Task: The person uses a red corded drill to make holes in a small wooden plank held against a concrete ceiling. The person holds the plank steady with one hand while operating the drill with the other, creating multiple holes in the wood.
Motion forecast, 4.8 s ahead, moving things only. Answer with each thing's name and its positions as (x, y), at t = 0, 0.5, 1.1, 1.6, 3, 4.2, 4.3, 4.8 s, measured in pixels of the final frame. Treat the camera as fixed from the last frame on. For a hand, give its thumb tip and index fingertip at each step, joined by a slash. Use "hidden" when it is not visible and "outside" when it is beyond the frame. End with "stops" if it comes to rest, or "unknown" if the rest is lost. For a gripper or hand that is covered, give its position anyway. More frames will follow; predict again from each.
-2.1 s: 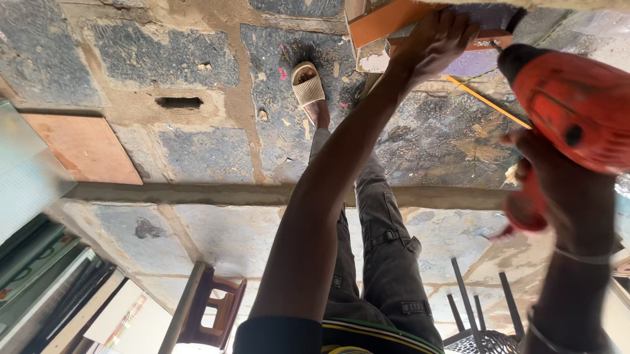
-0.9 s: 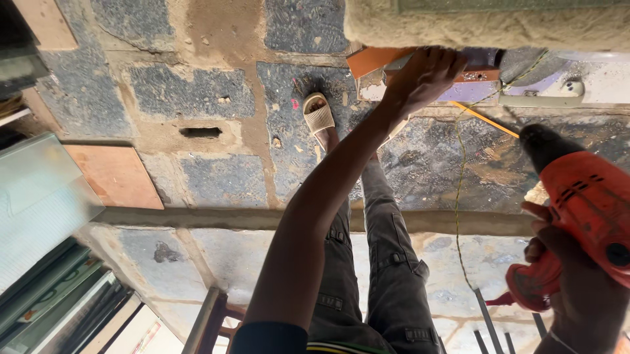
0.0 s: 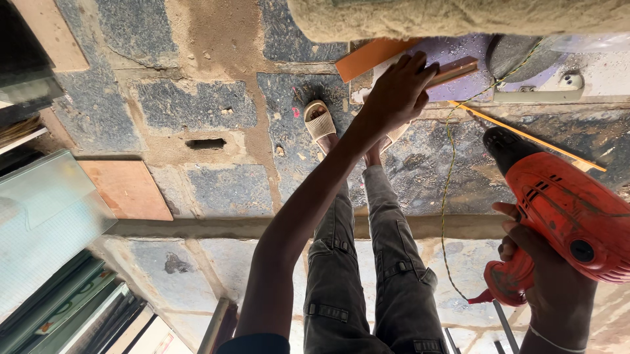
red corded drill: (557, 205) (552, 172) (532, 159) (527, 159) (533, 144) (516, 148) (515, 147) (527, 174)
left hand: (426, 95)/(435, 67) (436, 81)/(437, 63) (435, 84)/(438, 65) (435, 84)/(439, 68) (427, 87)/(428, 78) (429, 96)/(425, 82) (426, 94)/(420, 82) (427, 92)/(421, 89)
right hand: (513, 229)/(526, 203) (509, 200)/(518, 179) (491, 187)/(500, 163) (487, 187)/(497, 163) (495, 178)/(496, 169) (479, 181)/(481, 182) (481, 179)/(482, 181) (485, 202)/(488, 190)

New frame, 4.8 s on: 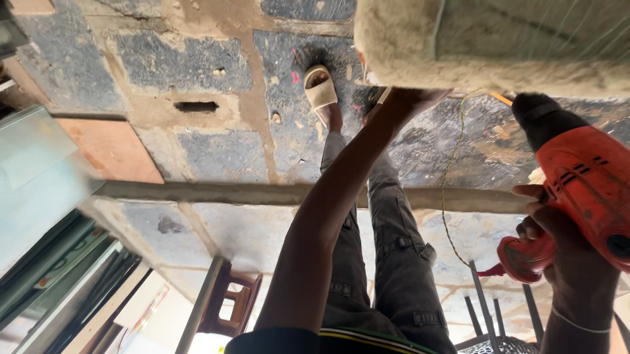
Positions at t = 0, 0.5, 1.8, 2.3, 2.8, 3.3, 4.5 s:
red corded drill: (587, 185) (566, 173) (570, 171) (577, 168) (609, 171) (594, 180) (593, 186)
left hand: (458, 71)/(450, 67) (457, 72)/(449, 67) (455, 78)/(448, 75) (461, 75)/(455, 73) (461, 79)/(454, 77) (458, 86)/(451, 84) (445, 87)/(439, 87)
right hand: (531, 212)/(535, 198) (523, 199)/(528, 178) (522, 197)/(527, 177) (517, 190)/(518, 178) (536, 181)/(540, 173) (519, 181)/(524, 172) (519, 193)/(528, 181)

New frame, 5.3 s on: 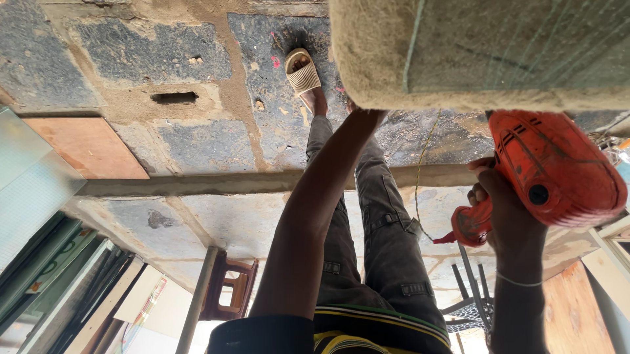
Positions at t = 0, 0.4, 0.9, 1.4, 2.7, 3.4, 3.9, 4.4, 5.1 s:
red corded drill: (546, 162) (549, 149) (534, 150) (514, 153) (518, 143) (510, 146) (522, 141) stops
left hand: (414, 76)/(409, 77) (417, 75)/(412, 76) (418, 76)/(413, 77) (421, 73)/(416, 74) (420, 64)/(418, 62) (421, 63)/(422, 55) (423, 68)/(425, 54) (423, 63)/(425, 55) (421, 58)/(416, 63)
right hand: (481, 176)/(487, 162) (498, 169)/(494, 167) (489, 172)/(496, 161) (472, 179)/(480, 177) (484, 174)/(498, 139) (473, 171)/(498, 123) (485, 170)/(493, 146) (483, 170)/(493, 148) (481, 171)/(497, 139)

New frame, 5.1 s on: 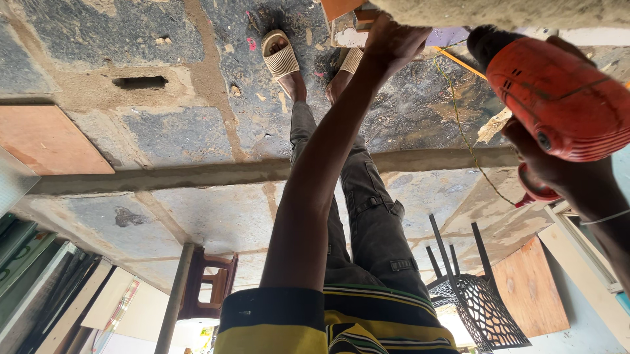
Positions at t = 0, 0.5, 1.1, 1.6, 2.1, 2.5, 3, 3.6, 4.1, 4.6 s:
red corded drill: (553, 94) (547, 98) (540, 99) (563, 80) (558, 81) (558, 75) (556, 71) (555, 57) (551, 69) (546, 84)
small grooved brown plank: (366, 20) (415, 17) (417, 13) (425, 13) (425, 11) (427, 11) (423, 7) (423, 9) (427, 11) (429, 10)
left hand: (423, 27)/(419, 32) (430, 14)/(434, 1) (433, 16)/outside (442, 12)/outside (441, 12)/outside (435, 10)/outside (435, 14)/outside (437, 21)/outside stops
right hand: (506, 131)/(526, 93) (504, 132)/(516, 113) (491, 134)/(511, 95) (523, 125)/(519, 94) (515, 130)/(517, 104) (523, 117)/(521, 108) (521, 121)/(522, 124) (525, 110)/(526, 113) (517, 114)/(518, 89) (508, 126)/(507, 118)

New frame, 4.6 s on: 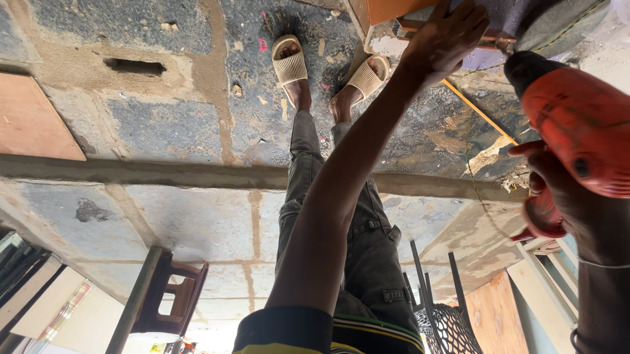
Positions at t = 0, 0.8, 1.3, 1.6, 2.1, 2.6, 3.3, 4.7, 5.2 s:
red corded drill: (575, 120) (588, 106) (576, 119) (588, 115) (586, 112) (585, 110) (586, 112) (584, 108) (600, 87)
small grooved brown plank: (456, 34) (452, 32) (453, 30) (455, 26) (457, 27) (456, 27) (455, 28) (455, 24) (461, 15)
left hand: (462, 48)/(483, 16) (460, 47)/(482, 9) (462, 49)/(483, 9) (464, 41)/(485, 6) (465, 35)/(487, 6) (465, 39)/(487, 6) (461, 40)/(483, 6) (462, 36)/(489, 0) (466, 19)/outside
right hand: (532, 156)/(530, 148) (553, 152)/(552, 128) (534, 158)/(536, 140) (547, 156)/(549, 131) (545, 156)/(546, 129) (541, 150)/(542, 125) (542, 149)/(547, 136) (537, 145)/(543, 133) (554, 133)/(555, 122)

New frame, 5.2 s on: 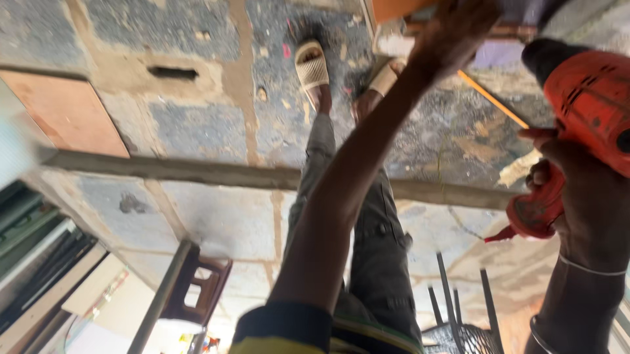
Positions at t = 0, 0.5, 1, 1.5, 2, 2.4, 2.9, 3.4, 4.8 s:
red corded drill: (589, 103) outside outside (580, 170) (525, 139) (523, 134) (611, 168) outside (627, 201)
small grooved brown plank: (468, 29) (475, 26) (481, 28) (486, 10) (486, 17) (487, 20) outside outside outside
left hand: (473, 33)/(499, 13) (485, 27)/(504, 1) (438, 28)/(458, 5) (434, 33)/(435, 11) (434, 35)/(437, 22) (431, 36)/(438, 24) (469, 58)/(459, 9) outside (489, 12)/outside
right hand: (544, 149)/(545, 137) (599, 227)/(593, 199) (589, 222)/(587, 210) (524, 202)/(527, 170) (475, 173)/(482, 141) (473, 169)/(482, 140) (555, 203)/(567, 172) (565, 234)/(566, 206) (566, 226)/(558, 204)

